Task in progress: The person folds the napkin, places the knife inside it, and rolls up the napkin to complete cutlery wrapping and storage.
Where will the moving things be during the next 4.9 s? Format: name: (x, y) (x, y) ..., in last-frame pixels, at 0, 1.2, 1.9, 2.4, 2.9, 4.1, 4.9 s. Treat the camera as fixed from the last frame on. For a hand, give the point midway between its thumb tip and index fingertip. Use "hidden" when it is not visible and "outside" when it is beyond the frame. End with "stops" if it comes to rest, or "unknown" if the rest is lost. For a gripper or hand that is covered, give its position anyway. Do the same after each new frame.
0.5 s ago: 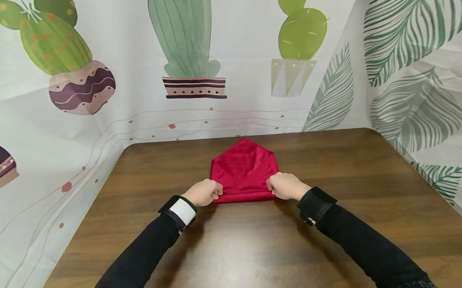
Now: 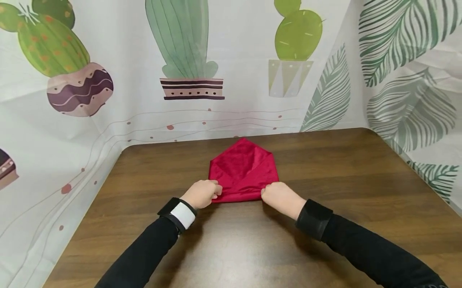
left hand: (214, 196) (217, 198) (218, 200) (214, 192) (217, 186) (228, 195) (234, 190)
right hand: (266, 194) (265, 194) (266, 192) (265, 189) (268, 185) (266, 184) (254, 191)

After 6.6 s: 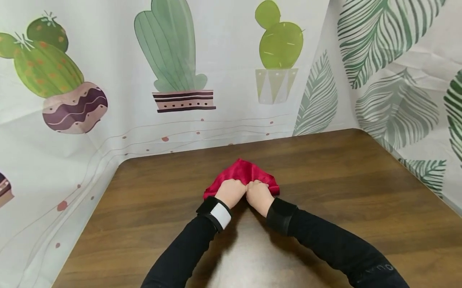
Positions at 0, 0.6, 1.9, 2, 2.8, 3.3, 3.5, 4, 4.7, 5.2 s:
red cloth napkin: (241, 178) (241, 181) (242, 180) (243, 180) (239, 182) (238, 181) (241, 182) (241, 184) stops

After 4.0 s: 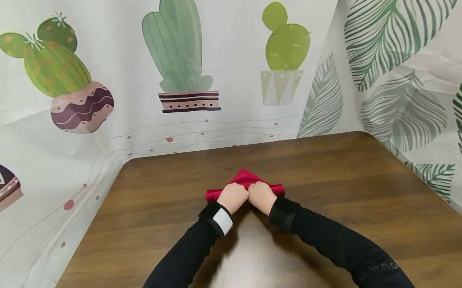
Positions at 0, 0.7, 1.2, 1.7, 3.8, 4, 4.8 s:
left hand: (238, 197) (239, 198) (238, 198) (235, 192) (236, 193) (237, 190) (239, 177)

